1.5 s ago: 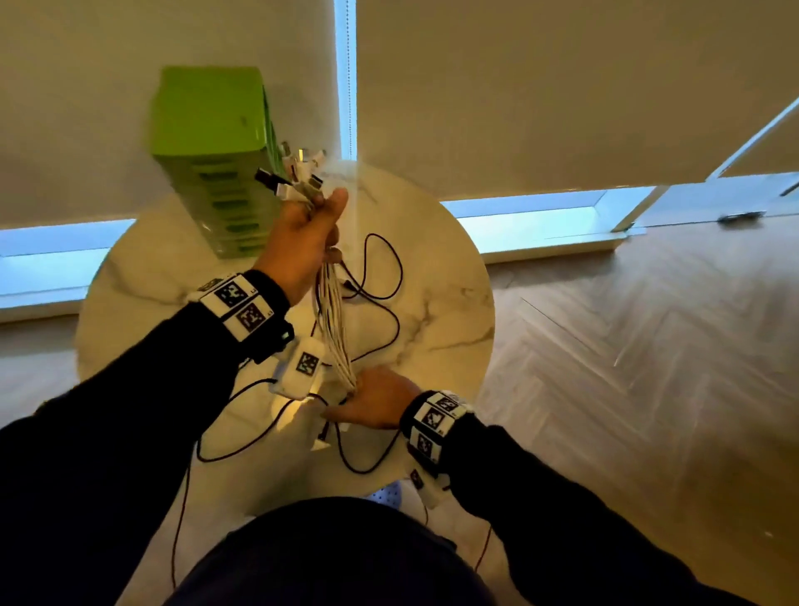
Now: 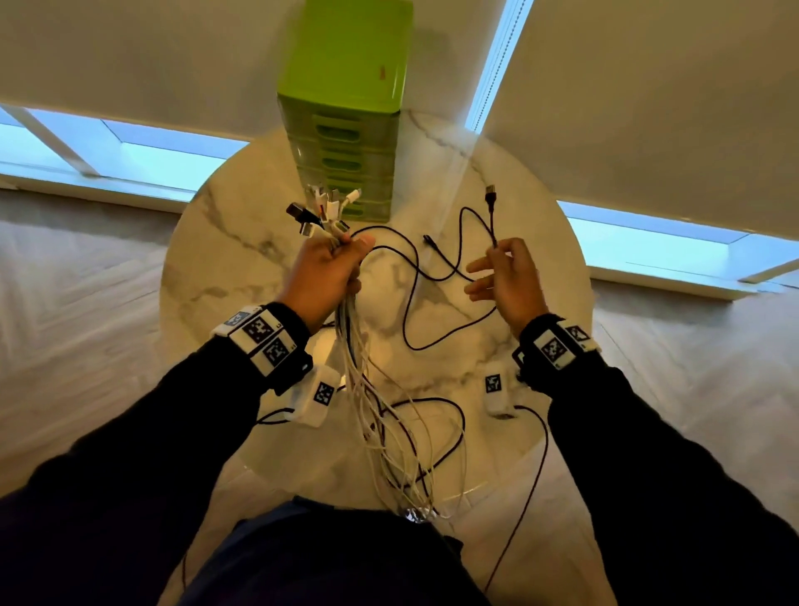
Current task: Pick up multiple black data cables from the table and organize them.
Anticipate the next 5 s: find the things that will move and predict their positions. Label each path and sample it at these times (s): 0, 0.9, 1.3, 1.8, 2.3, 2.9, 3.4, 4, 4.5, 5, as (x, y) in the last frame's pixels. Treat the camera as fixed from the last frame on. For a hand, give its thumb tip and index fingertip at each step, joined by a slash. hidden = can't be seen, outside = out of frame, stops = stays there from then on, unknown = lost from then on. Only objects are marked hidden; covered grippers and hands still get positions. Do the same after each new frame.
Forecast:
bundle of mostly white data cables: (350, 312) (343, 326) (250, 281) (311, 310) (239, 255) (285, 289) (194, 241) (350, 316) (537, 421) (546, 401)
black data cable: (449, 331) (383, 344) (351, 333) (286, 377) (338, 317) (263, 335) (285, 335) (415, 326) (613, 521) (733, 596)
left hand: (368, 237)/(351, 251) (335, 219)/(352, 270) (218, 144)/(231, 198) (308, 194)/(341, 234) (196, 116)/(208, 163) (287, 171)/(323, 210) (100, 101)/(128, 142) (355, 194)/(357, 232) (638, 336)/(612, 372) (628, 304)/(616, 338)
right hand: (495, 249)/(490, 255) (374, 324)/(378, 358) (417, 310)/(419, 336) (319, 263)/(313, 284) (404, 317)/(407, 334) (299, 213)/(279, 233) (379, 318)/(389, 342) (453, 312)/(445, 273) (549, 440)/(546, 418) (626, 507)/(645, 486)

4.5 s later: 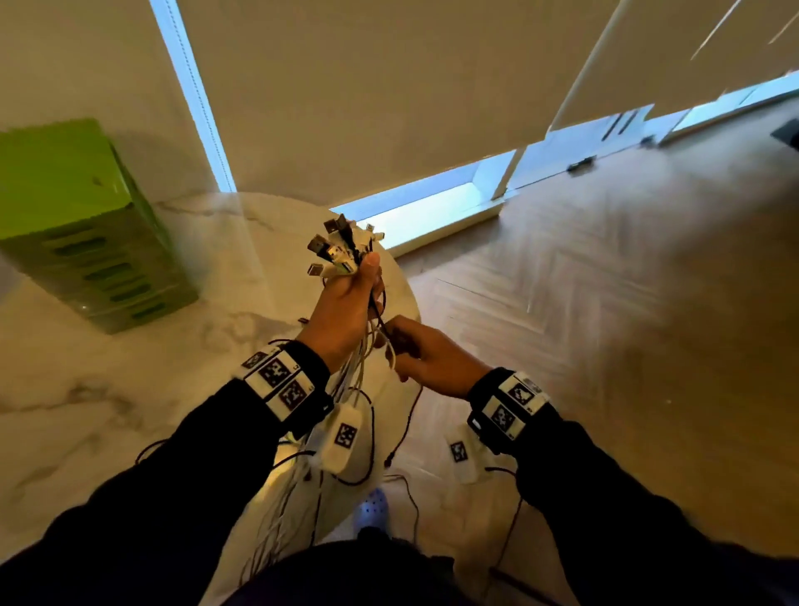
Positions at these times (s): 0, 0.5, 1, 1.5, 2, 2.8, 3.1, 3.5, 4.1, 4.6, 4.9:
bundle of mostly white data cables: (360, 344) (363, 330) (355, 333) (339, 326) (346, 331) (164, 370) (59, 417) outside outside outside (35, 471)
black data cable: (393, 350) (459, 342) (405, 313) (415, 357) (379, 365) hidden hidden hidden hidden hidden hidden
left hand: (373, 252)/(376, 282) (363, 238)/(368, 262) (359, 241)/(368, 270) (335, 240)/(341, 259) (353, 257)/(374, 275) (124, 354)/(173, 311) (173, 437)/(178, 421) outside (39, 595)/(9, 594) outside outside/(15, 415)
right hand: (389, 356)/(377, 343) (482, 369)/(485, 349) (397, 313)/(391, 319) (456, 378)/(453, 373) (326, 326)/(322, 325) (118, 355)/(126, 369) outside outside outside outside (57, 515)/(65, 470)

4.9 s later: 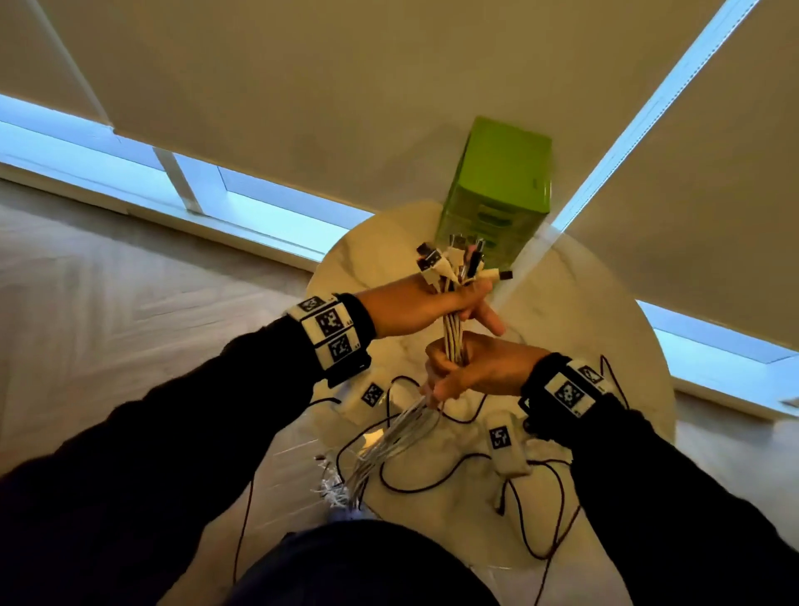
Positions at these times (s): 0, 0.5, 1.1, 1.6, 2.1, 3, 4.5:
bundle of mostly white data cables: (449, 362) (429, 365) (482, 357) (470, 343) (480, 331) (396, 298) (427, 290)
black data cable: (611, 375) (611, 375) (573, 409) (587, 319) (593, 312) (530, 353) (469, 360)
left hand: (483, 281)/(478, 324) (479, 288)/(466, 311) (520, 332)/(505, 350) (495, 310)/(497, 318) (525, 305)/(515, 323) (402, 221)/(411, 249) (450, 251)/(457, 286)
right hand: (429, 396)/(457, 374) (461, 384)/(461, 365) (573, 401)/(575, 398) (599, 288)/(597, 290) (518, 316)/(515, 319) (515, 352)/(519, 374) (458, 281)/(452, 286)

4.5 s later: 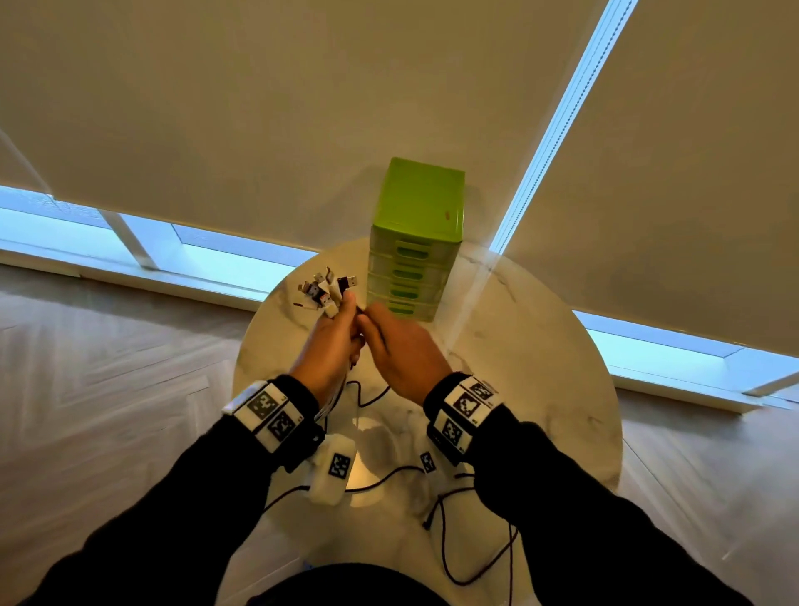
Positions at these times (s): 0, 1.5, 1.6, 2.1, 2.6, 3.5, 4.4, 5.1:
bundle of mostly white data cables: (332, 331) (317, 311) (301, 312) (290, 294) (326, 324) (351, 328) (525, 366) (580, 464)
black data cable with angled plug: (446, 550) (388, 422) (399, 422) (421, 345) (417, 305) (402, 300) (535, 397) (554, 444)
left hand: (351, 291)/(361, 325) (336, 288)/(345, 311) (318, 281)/(335, 299) (311, 270)/(318, 285) (347, 288)/(376, 299) (379, 298)/(387, 312) (565, 329)/(561, 350) (637, 396)/(630, 425)
right hand: (361, 320)/(359, 325) (351, 339)/(354, 354) (359, 348)/(365, 367) (423, 346)/(430, 364) (353, 320)/(351, 329) (404, 306)/(404, 331) (646, 425)/(638, 432) (592, 493)/(579, 489)

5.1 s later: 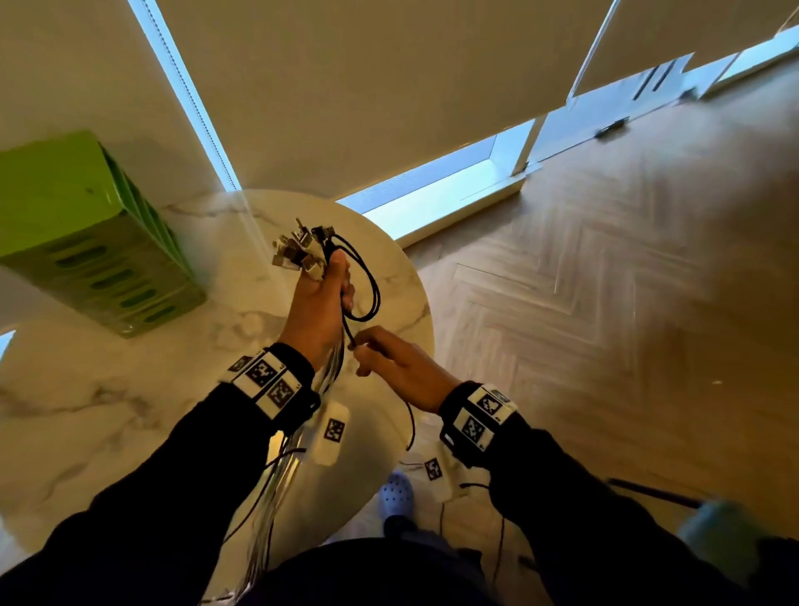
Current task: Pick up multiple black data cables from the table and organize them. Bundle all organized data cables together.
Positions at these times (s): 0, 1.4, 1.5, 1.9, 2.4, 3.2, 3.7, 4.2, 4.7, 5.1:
bundle of mostly white data cables: (330, 337) (262, 334) (273, 341) (257, 339) (266, 340) (243, 344) (215, 373) (95, 405) outside outside
black data cable with angled plug: (362, 322) (301, 326) (309, 329) (335, 273) (294, 323) (318, 367) (240, 383) (116, 412) outside outside
left hand: (336, 251)/(342, 279) (237, 243)/(257, 262) (254, 244)/(272, 265) (238, 242)/(263, 267) (241, 251)/(266, 273) (222, 252)/(234, 286) (179, 280)/(226, 287) (161, 423)/(141, 427) outside outside
right hand: (358, 349)/(353, 353) (384, 361)/(385, 325) (336, 365)/(329, 323) (356, 273)/(366, 295) (294, 361)/(292, 318) (321, 373)/(314, 308) (199, 349)/(202, 351) (36, 380)/(42, 389) outside outside

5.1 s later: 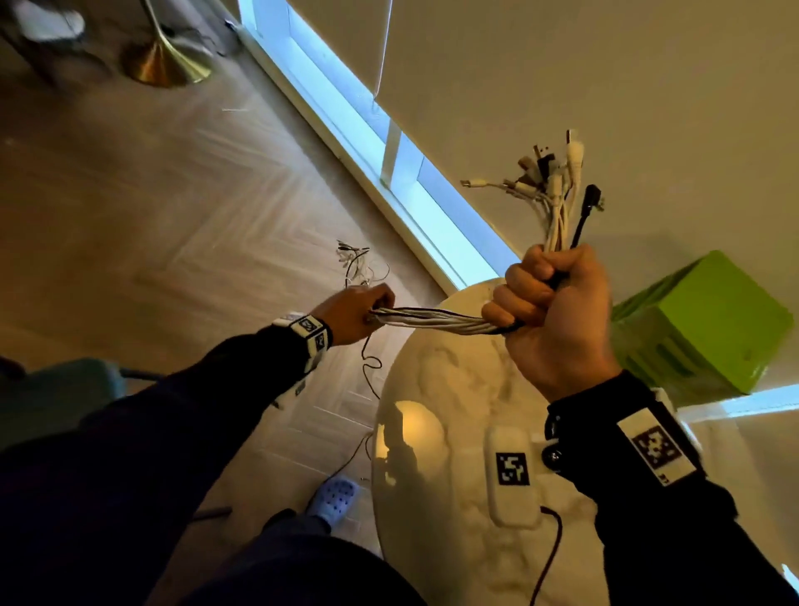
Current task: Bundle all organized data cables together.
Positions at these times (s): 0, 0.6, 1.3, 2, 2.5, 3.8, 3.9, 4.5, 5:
bundle of mostly white data cables: (493, 321) (561, 401) (600, 422) (614, 450) (631, 479) (585, 464) (591, 468) (630, 458) (594, 434)
black data cable with angled plug: (506, 327) (554, 399) hidden hidden hidden hidden hidden hidden hidden
left hand: (382, 317)/(384, 307) (480, 354)/(487, 344) (716, 399)/(706, 394) (699, 414)/(719, 382) (649, 474)/(657, 370) (576, 421)/(558, 401) (579, 425)/(562, 402) (565, 409)/(542, 404) (592, 390)/(617, 412)
right hand: (539, 264)/(555, 281) (592, 343)/(617, 363) (597, 410)/(579, 422) (604, 411)/(610, 421) (653, 412)/(666, 442) (606, 436)/(556, 438) (600, 447)/(563, 447) (602, 460)/(614, 468) (557, 434)/(559, 431)

